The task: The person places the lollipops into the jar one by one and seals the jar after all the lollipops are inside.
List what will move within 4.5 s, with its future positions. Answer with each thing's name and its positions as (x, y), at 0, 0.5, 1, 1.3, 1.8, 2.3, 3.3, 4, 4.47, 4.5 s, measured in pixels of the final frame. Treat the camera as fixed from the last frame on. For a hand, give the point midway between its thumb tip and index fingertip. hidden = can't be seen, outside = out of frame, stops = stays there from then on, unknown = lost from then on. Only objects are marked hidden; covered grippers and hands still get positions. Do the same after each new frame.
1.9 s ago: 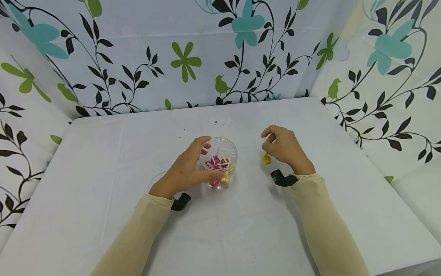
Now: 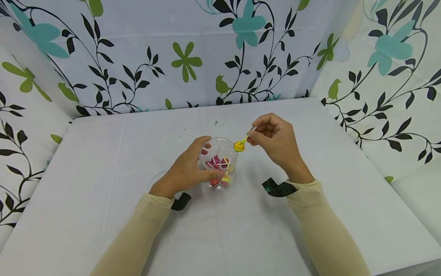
yellow lollipop: (239, 146) (215, 162) stops
clear plastic jar lid: hidden hidden hidden hidden hidden (170, 184) (172, 171) (174, 150) (192, 143) (193, 143)
left hand: (214, 155) (214, 155) (214, 155) (205, 158) (181, 178) (170, 183) (179, 165) (176, 146) (195, 142) (197, 142)
right hand: (248, 130) (241, 137) (241, 135) (241, 135) (240, 135) (239, 135) (238, 135) (233, 141) (226, 150) (226, 150)

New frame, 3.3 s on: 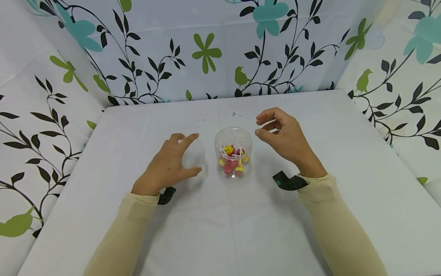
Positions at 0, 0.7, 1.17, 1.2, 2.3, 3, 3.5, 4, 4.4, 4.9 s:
clear plastic jar lid: (189, 157) (191, 137) (207, 130) (209, 130) (230, 133) (233, 140) stops
left hand: (196, 152) (193, 133) (211, 129) (212, 129) (223, 143) (227, 150) (227, 144) stops
right hand: (254, 125) (249, 131) (241, 139) (241, 139) (247, 133) (248, 135) (235, 140) (232, 146) (231, 148) (232, 150)

